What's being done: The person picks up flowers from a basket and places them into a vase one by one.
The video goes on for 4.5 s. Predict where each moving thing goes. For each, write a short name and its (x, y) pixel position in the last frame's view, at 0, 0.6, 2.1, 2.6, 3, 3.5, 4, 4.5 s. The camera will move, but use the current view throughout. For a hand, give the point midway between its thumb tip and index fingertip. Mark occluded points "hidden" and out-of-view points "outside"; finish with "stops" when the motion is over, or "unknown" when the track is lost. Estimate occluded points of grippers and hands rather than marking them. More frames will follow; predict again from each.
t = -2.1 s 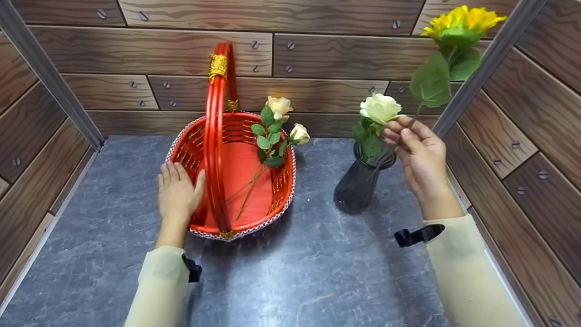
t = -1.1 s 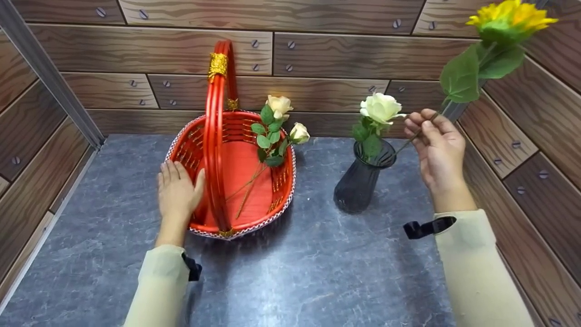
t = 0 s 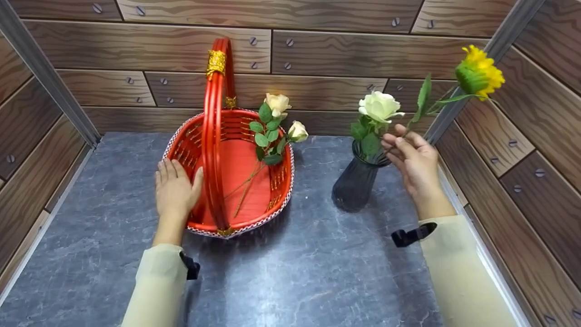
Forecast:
yellow sunflower: (469, 84) (466, 91) (446, 114) (421, 126) stops
right hand: (399, 139) (397, 137) (400, 150) (398, 148) (377, 150) (351, 152) (327, 151) (307, 158)

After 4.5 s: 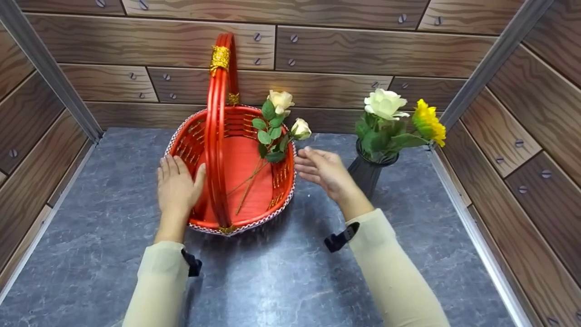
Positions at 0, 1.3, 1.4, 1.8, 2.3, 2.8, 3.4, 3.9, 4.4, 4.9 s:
cream rose with dark leaves: (298, 132) (298, 132) (298, 132) (298, 132) (298, 132) (298, 132) (297, 133) (300, 132) (306, 120) (307, 115)
right hand: (310, 156) (279, 165) (280, 165) (279, 168) (278, 168) (276, 166) (274, 163) stops

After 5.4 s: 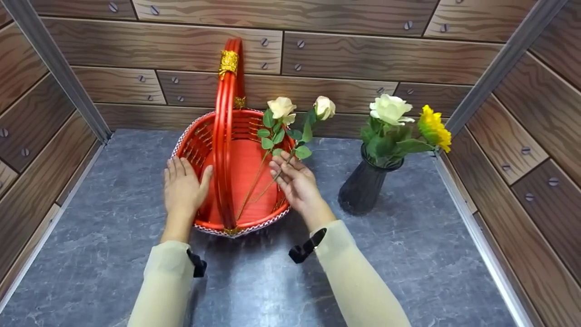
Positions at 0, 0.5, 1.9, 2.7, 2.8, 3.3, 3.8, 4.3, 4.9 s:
cream rose with dark leaves: (322, 112) (331, 106) (363, 87) (401, 82) (406, 80) (435, 67) (477, 49) (488, 41) (468, 65)
right hand: (291, 164) (303, 163) (336, 158) (363, 154) (367, 153) (389, 146) (410, 132) (418, 128) (411, 139)

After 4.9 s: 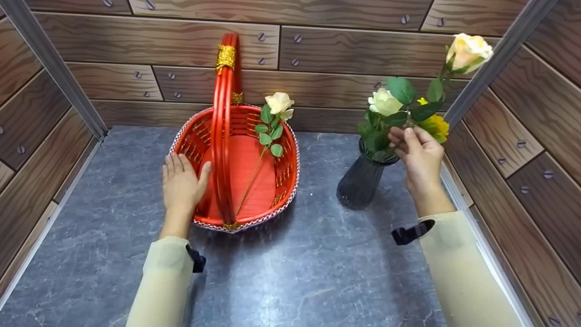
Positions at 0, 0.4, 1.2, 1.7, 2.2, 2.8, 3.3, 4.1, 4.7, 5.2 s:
cream rose with dark leaves: (465, 58) (458, 67) (443, 69) (441, 71) (404, 125) stops
right hand: (409, 133) (402, 137) (397, 142) (396, 144) (407, 147) (395, 157) (360, 159) (318, 154) (299, 157) (278, 163)

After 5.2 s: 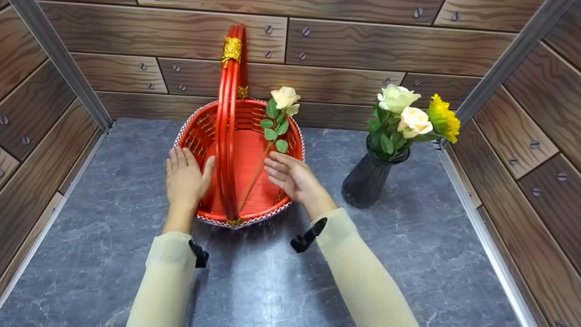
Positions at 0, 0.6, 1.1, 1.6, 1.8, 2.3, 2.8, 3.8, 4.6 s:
peach rose with light green leaves: (282, 106) (282, 106) (282, 106) (282, 106) (282, 106) (289, 108) (292, 109) (308, 110) (302, 101)
right hand: (283, 160) (280, 160) (280, 159) (277, 162) (275, 162) (273, 160) stops

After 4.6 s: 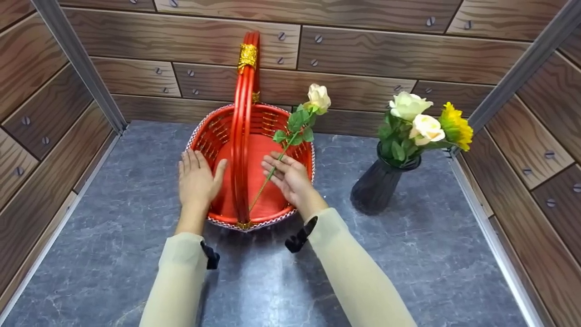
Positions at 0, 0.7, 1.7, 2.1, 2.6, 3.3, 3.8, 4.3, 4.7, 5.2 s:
peach rose with light green leaves: (313, 106) (328, 99) (370, 78) (383, 71) (407, 66) (446, 48) (467, 28) (492, 20) (502, 16) (517, 9)
right hand: (281, 161) (298, 159) (328, 147) (339, 145) (359, 141) (383, 130) (402, 120) (415, 114) (421, 110) (429, 103)

